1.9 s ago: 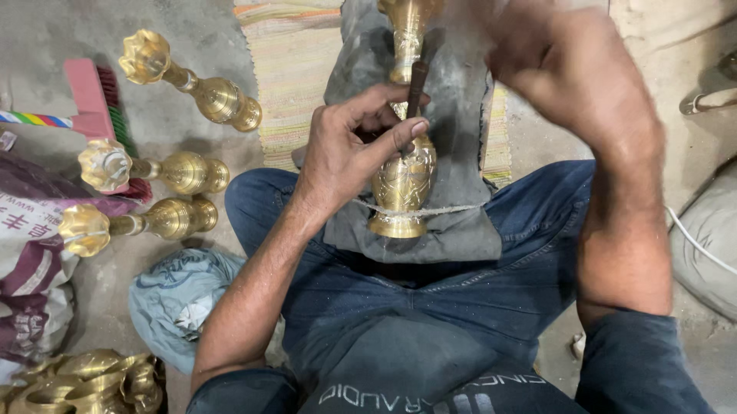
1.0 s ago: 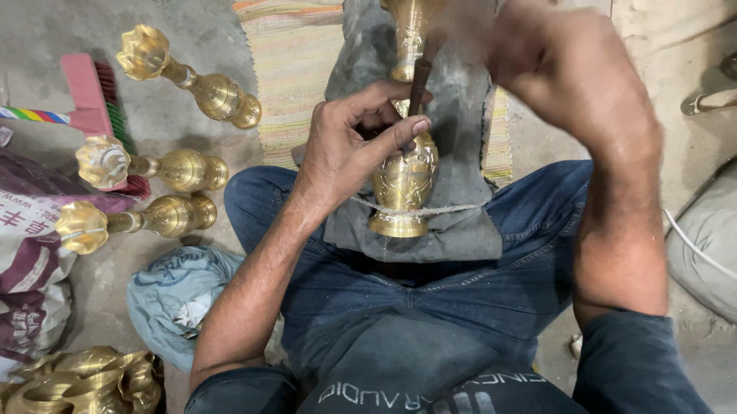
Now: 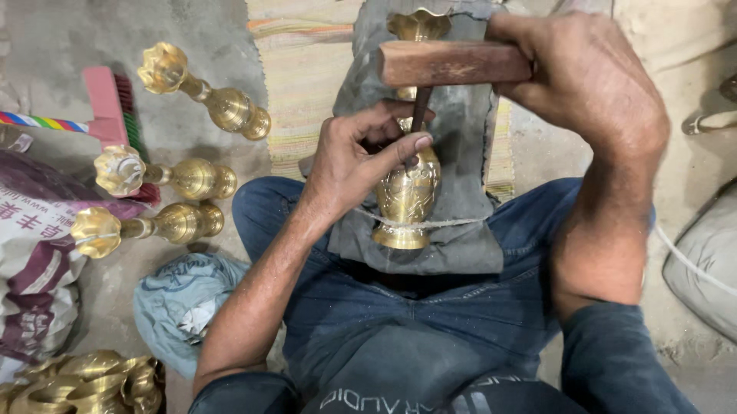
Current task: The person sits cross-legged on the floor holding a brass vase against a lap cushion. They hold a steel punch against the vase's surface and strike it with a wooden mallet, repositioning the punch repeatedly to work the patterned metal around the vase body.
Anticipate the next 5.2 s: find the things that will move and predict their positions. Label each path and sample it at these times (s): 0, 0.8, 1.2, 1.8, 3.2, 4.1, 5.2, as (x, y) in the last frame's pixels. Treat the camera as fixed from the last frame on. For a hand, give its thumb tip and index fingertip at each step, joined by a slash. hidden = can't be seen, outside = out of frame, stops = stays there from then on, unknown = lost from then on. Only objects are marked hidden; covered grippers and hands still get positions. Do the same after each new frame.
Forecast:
wooden block mallet: (463, 63) (519, 30) (461, 76) (456, 77) (460, 61) (476, 50) (493, 49)
dark steel punch: (419, 115) (417, 117) (420, 124) (419, 126) (413, 133) (385, 103) (431, 118)
left hand: (424, 143)/(425, 111) (419, 146)/(424, 112) (423, 152)/(426, 117) (424, 153)/(422, 125) (408, 149)/(406, 125) (400, 119)/(397, 96) (435, 145)/(425, 126)
right hand: (500, 79)/(506, 51) (491, 54)/(526, 63) (484, 84)/(500, 63) (488, 99)/(499, 71) (464, 84)/(490, 57) (476, 106)/(508, 84) (474, 85)/(499, 64)

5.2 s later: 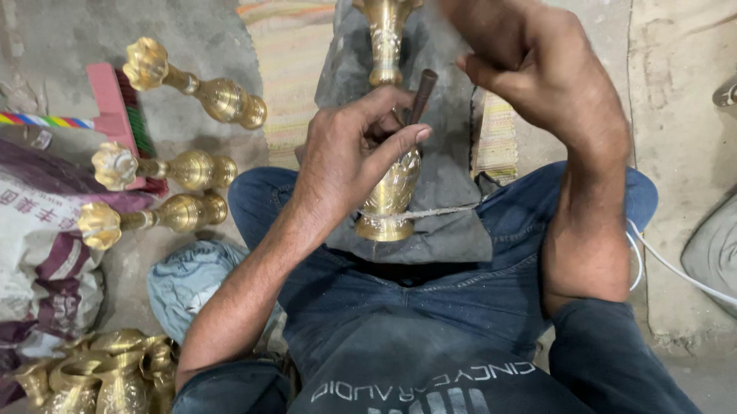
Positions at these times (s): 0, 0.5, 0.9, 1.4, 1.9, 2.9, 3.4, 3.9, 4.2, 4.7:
wooden block mallet: (484, 25) (449, 50) (462, 25) (449, 44) (486, 25) (476, 23) (445, 46) (432, 33) (431, 21) (444, 19)
dark steel punch: (419, 103) (416, 102) (415, 99) (412, 97) (409, 98) (411, 95) (408, 96) (402, 93) stops
left hand: (423, 133)/(413, 112) (422, 130)/(410, 105) (422, 131)/(410, 104) (420, 125)/(408, 99) (419, 124)/(410, 96) (418, 126)/(406, 98) (417, 124)/(404, 99) (416, 120)/(403, 97) stops
right hand: (464, 66)/(491, 41) (479, 78)/(489, 48) (460, 71)/(473, 57) (466, 61)/(486, 33) (463, 67)/(506, 57) (465, 65)/(499, 48) (469, 67)/(497, 47) (477, 55)/(482, 20) (468, 44)/(485, 10) unknown

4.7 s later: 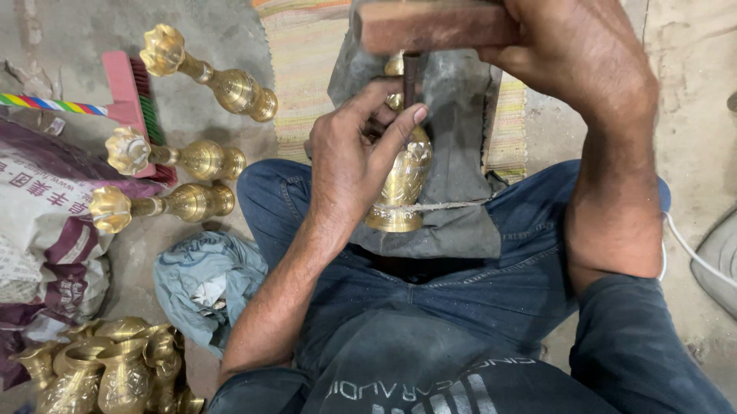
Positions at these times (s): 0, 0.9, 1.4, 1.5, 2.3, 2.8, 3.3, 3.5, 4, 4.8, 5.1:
wooden block mallet: (458, 15) (484, 12) (444, 34) (445, 25) (445, 38) (443, 34) (460, 18) (448, 28) (498, 21) (503, 21) (439, 46)
dark steel punch: (410, 86) (410, 89) (412, 91) (411, 89) (411, 96) (408, 94) (406, 95) (407, 96) (404, 96) (404, 98) (407, 103)

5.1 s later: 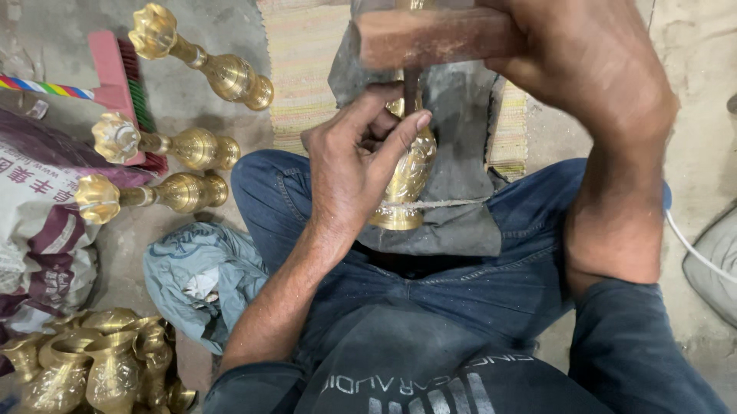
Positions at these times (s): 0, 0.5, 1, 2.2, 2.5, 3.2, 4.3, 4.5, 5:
wooden block mallet: (444, 37) (447, 36) (458, 20) (457, 27) (442, 45) (433, 73) (429, 72) (424, 81) (431, 74)
dark steel punch: (410, 95) (408, 97) (407, 103) (403, 115) (404, 112) (402, 125) (402, 127) (401, 133) (395, 132)
left hand: (422, 120)/(409, 92) (420, 123)/(405, 90) (419, 129)/(401, 98) (415, 139)/(396, 110) (417, 138)/(396, 105) (415, 144)/(395, 117) (413, 149)/(392, 117) (413, 149)/(391, 124) (410, 151)/(394, 118)
right hand: (483, 44)/(503, 11) (504, 48)/(505, 17) (480, 41)/(502, 16) (495, 55)/(519, 31) (498, 55)/(514, 28) (480, 53)/(496, 22) (491, 55)/(499, 37) (500, 63)/(499, 44) (512, 54)/(509, 33)

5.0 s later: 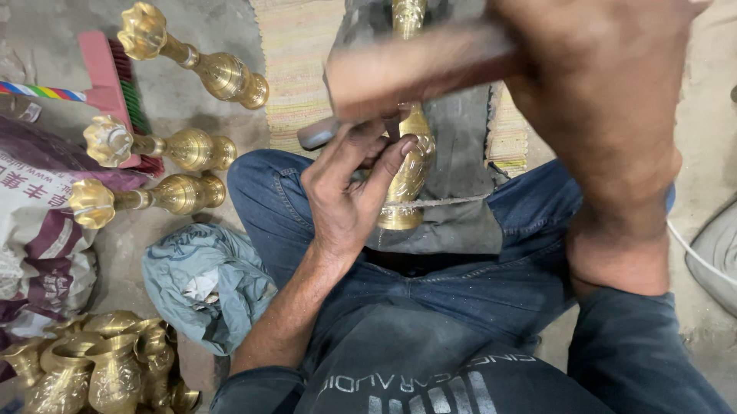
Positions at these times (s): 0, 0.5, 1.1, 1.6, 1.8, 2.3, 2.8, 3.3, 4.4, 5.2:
wooden block mallet: (428, 69) (523, 27) (415, 81) (414, 88) (410, 81) (410, 63) (422, 92) (403, 93) (387, 35) (429, 5)
dark steel punch: (393, 129) (394, 130) (398, 133) (398, 135) (399, 133) (399, 129) (400, 137) (366, 219) (342, 97) (406, 95)
engraved brass vase: (404, 124) (404, 124) (404, 124) (404, 124) (404, 124) (404, 124) (404, 124) (397, 121) (403, 91) (402, 87)
left hand: (408, 149)/(391, 115) (408, 151)/(391, 114) (410, 149)/(391, 130) (409, 152)/(389, 125) (410, 152)/(392, 122) (411, 152)/(390, 120) (411, 150)/(392, 121) (392, 191)/(379, 182) (349, 96)/(348, 75) (418, 125)/(412, 82)
right hand: (511, 47)/(508, 25) (475, 52)/(485, 47) (473, 58)/(499, 45) (476, 63)/(484, 39) (470, 68)/(495, 56) (471, 71)/(485, 55) (482, 73)/(499, 47) (416, 147)/(426, 92) (380, 101)/(420, 34) (478, 43)/outside

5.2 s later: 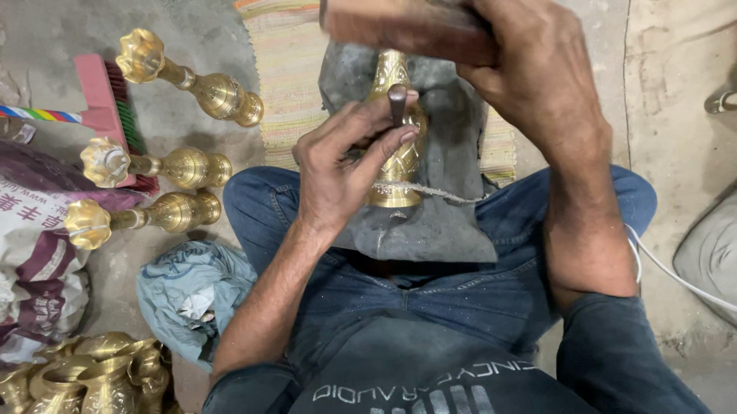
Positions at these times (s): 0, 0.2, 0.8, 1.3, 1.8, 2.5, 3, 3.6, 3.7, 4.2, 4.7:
wooden block mallet: (417, 28) (423, 43) (445, 64) (477, 30) (438, 65) (443, 54) (506, 39) (460, 34) (439, 43) (427, 57) (432, 57)
dark steel punch: (397, 112) (410, 119) (407, 118) (407, 109) (409, 111) (410, 106) (412, 105) (412, 107) (414, 105) (413, 110) (414, 112)
right hand: (465, 62)/(464, 2) (484, 66)/(474, 16) (525, 66)/(520, 30) (514, 69)/(511, 32) (501, 67)/(510, 31) (501, 70)/(503, 40) (490, 66)/(496, 36) (496, 58)/(494, 30) (498, 61)/(493, 30) (480, 48)/(521, 40) (485, 52)/(505, 57)

